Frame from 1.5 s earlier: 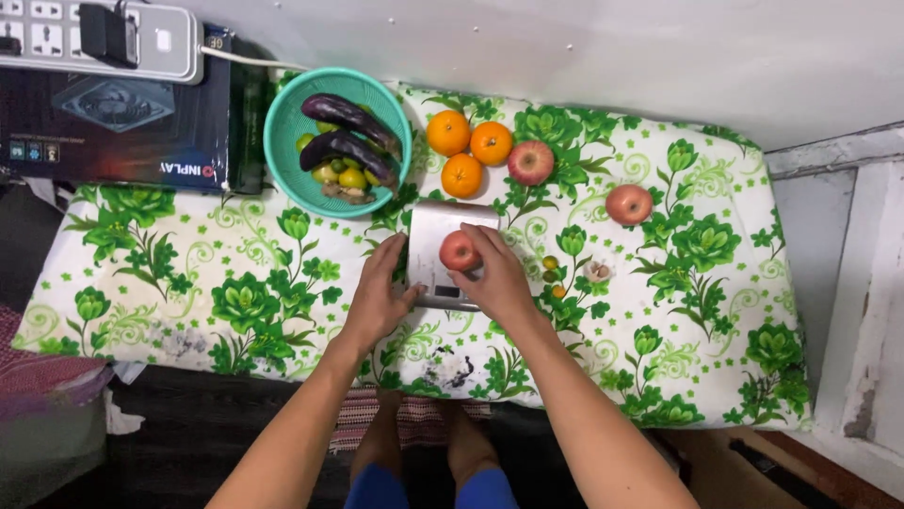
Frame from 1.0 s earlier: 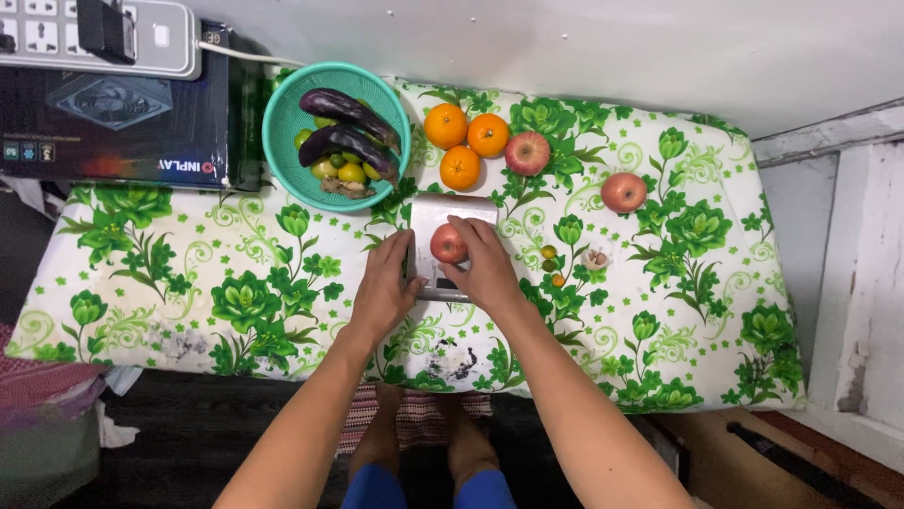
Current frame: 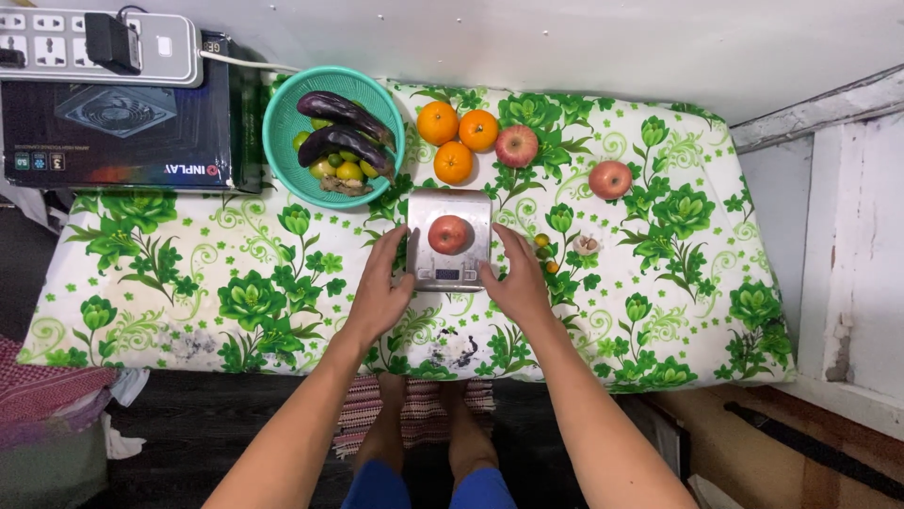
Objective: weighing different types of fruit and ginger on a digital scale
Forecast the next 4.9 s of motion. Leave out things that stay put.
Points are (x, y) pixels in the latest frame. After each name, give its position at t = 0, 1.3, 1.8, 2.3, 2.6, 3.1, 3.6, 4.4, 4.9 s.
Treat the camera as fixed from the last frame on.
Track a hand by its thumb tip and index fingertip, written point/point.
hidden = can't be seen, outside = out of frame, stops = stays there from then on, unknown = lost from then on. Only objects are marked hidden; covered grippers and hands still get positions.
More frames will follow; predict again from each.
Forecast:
red apple: (449, 235) (458, 235) (541, 195) (559, 173) stops
three small calamansi fruits: (545, 253) (545, 253) (545, 253) (545, 253) (545, 253) (543, 258) (528, 258) (440, 234) (440, 232)
left hand: (409, 279)/(402, 226) (449, 264)/(440, 219) (540, 218)/(527, 175) (571, 199)/(559, 157) (561, 213)/(565, 165) (530, 266)/(542, 235) (516, 277)/(525, 254) (427, 241)/(427, 212) (431, 245)/(433, 219)
right hand: (481, 265)/(495, 223) (455, 256)/(466, 213) (540, 214)/(561, 178) (566, 195)/(579, 160) (573, 203)/(588, 164) (537, 274)/(551, 243) (537, 267)/(538, 243) (441, 242)/(438, 214) (442, 234)/(447, 219)

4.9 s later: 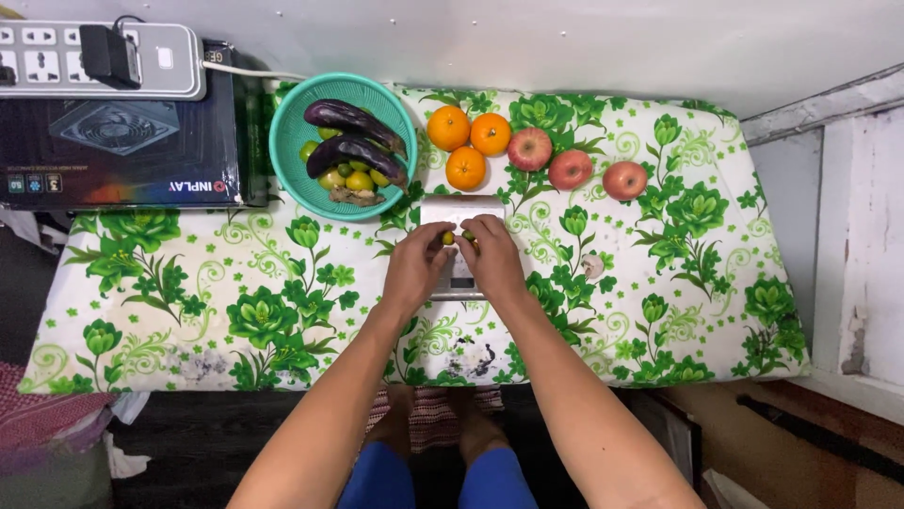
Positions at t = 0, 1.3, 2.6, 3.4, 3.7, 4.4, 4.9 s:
three small calamansi fruits: (458, 238) (472, 250) (479, 246) stops
left hand: (451, 252)/(451, 225) (463, 309)/(464, 279) (472, 310)/(449, 257) (473, 447)/(436, 355) (488, 475)/(449, 377) outside/(454, 433) outside/(456, 437)
right hand: (460, 239)/(465, 225) (482, 303)/(485, 278) (526, 315)/(540, 270) (577, 447)/(610, 373) (574, 464)/(612, 388) outside/(618, 441) outside/(623, 439)

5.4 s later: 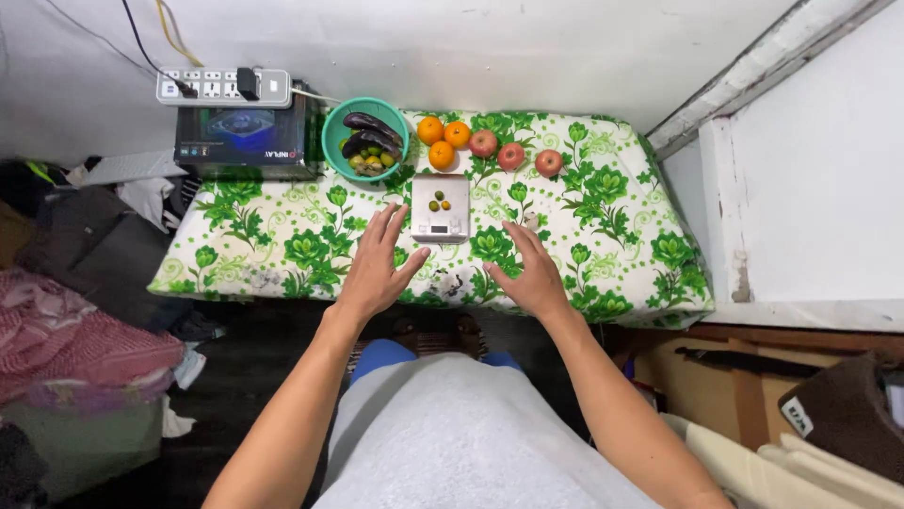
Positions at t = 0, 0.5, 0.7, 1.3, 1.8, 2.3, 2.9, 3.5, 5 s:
three small calamansi fruits: (439, 202) (439, 202) (439, 202) (436, 204) (432, 201) (364, 165) stops
garlic bulb: (530, 221) (530, 221) (530, 221) (530, 221) (530, 221) (530, 221) (530, 221) hidden (445, 196)
left hand: (427, 252)/(403, 206) (424, 240)/(415, 206) (424, 225)/(420, 196) (424, 212)/(427, 194) (418, 197)/(421, 189) (357, 166)/(352, 153) (362, 160)/(360, 151) (469, 191)/(470, 180) (413, 222)/(405, 203)
right hand: (487, 267)/(505, 221) (495, 251)/(500, 225) (479, 240)/(481, 221) (436, 205)/(435, 185) (429, 192)/(425, 183) (365, 165)/(358, 154) (370, 166)/(363, 155) (504, 208)/(505, 198) (439, 206)/(444, 191)

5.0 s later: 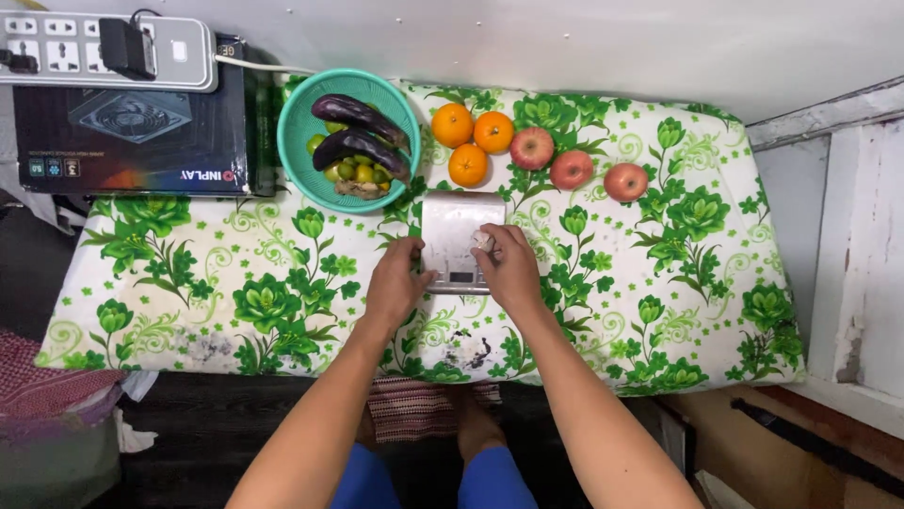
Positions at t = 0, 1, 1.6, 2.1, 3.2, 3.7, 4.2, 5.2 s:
garlic bulb: (483, 240) (466, 231) (467, 230) (467, 230) (467, 230) (467, 230) (445, 231) (379, 179)
left hand: (433, 277)/(420, 246) (430, 266)/(452, 227) (428, 271)/(447, 224) (426, 276)/(437, 227) (428, 278)/(429, 222) (440, 273)/(450, 229) (429, 261)/(435, 221) (376, 233)/(375, 172)
right hand: (474, 253)/(482, 229) (465, 242)/(471, 223) (482, 246)/(486, 215) (506, 269)/(510, 239) (488, 278)/(509, 251) (478, 263)/(490, 233) (445, 243)/(447, 225) (389, 205)/(395, 190)

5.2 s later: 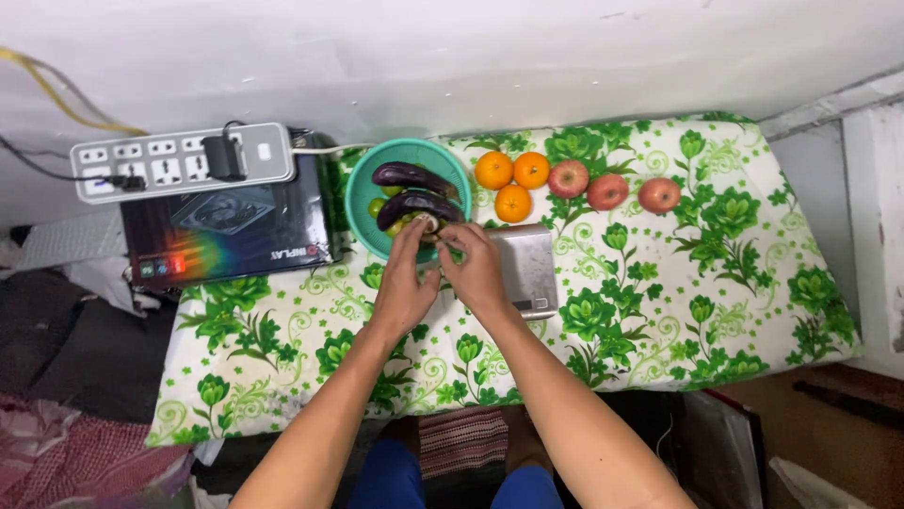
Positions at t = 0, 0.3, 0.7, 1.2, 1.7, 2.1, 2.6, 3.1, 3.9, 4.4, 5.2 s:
red apple: (658, 195) (658, 195) (658, 195) (658, 195) (658, 195) (641, 219) (559, 247) (503, 255) stops
left hand: (432, 271)/(425, 218) (471, 272)/(458, 227) (507, 273)/(490, 231) (593, 264)/(582, 221) (651, 236)/(631, 198) (636, 246)/(623, 211) (546, 276)/(542, 241) (485, 292)/(486, 255) (485, 300)/(463, 252) stops
right hand: (439, 245)/(442, 230) (477, 248)/(481, 233) (534, 256)/(544, 240) (622, 243)/(642, 220) (646, 223)/(675, 186) (634, 240)/(650, 206) (552, 267)/(567, 227) (501, 276)/(510, 234) (537, 300)/(539, 256) (538, 315)/(541, 257) (540, 316)/(541, 257)

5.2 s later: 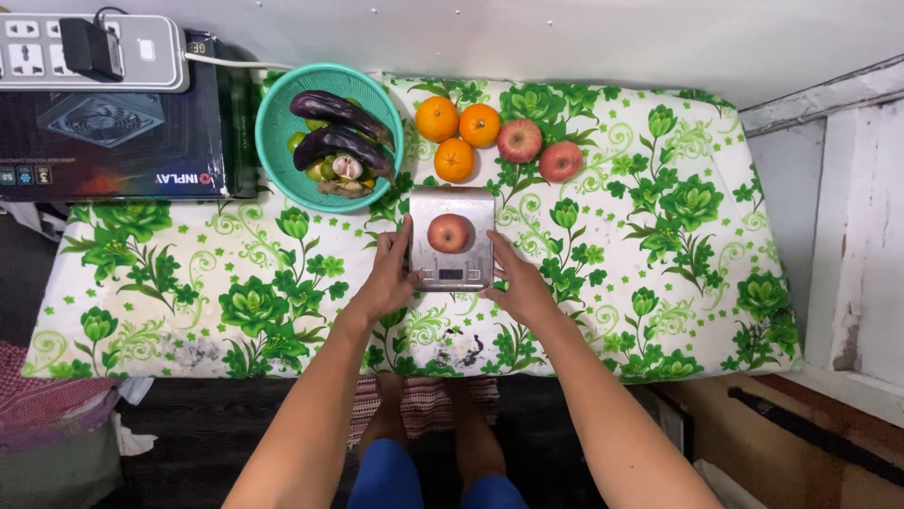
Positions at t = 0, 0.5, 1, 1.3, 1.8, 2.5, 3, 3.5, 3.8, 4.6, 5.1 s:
red apple: (561, 161) (561, 161) (561, 161) (561, 161) (566, 161) (492, 207) (482, 220) (474, 227) stops
red apple: (451, 233) (451, 233) (451, 233) (451, 233) (451, 233) (451, 233) (443, 234) (432, 220) stops
left hand: (420, 274)/(407, 216) (419, 274)/(407, 215) (419, 275)/(407, 214) (423, 275)/(408, 214) (427, 275)/(413, 216) (422, 273)/(406, 214) (447, 262)/(438, 211) (430, 258)/(393, 202) (427, 274)/(402, 224) (434, 330)/(388, 246) (474, 385)/(410, 273)
right hand: (480, 296)/(487, 232) (479, 295)/(486, 231) (479, 294)/(487, 231) (484, 281)/(494, 231) (552, 182)/(601, 140) (481, 227)/(502, 180) (473, 240)/(489, 191) (462, 263)/(487, 208) (467, 275)/(493, 226) (521, 310)/(563, 247) (554, 373)/(627, 281)

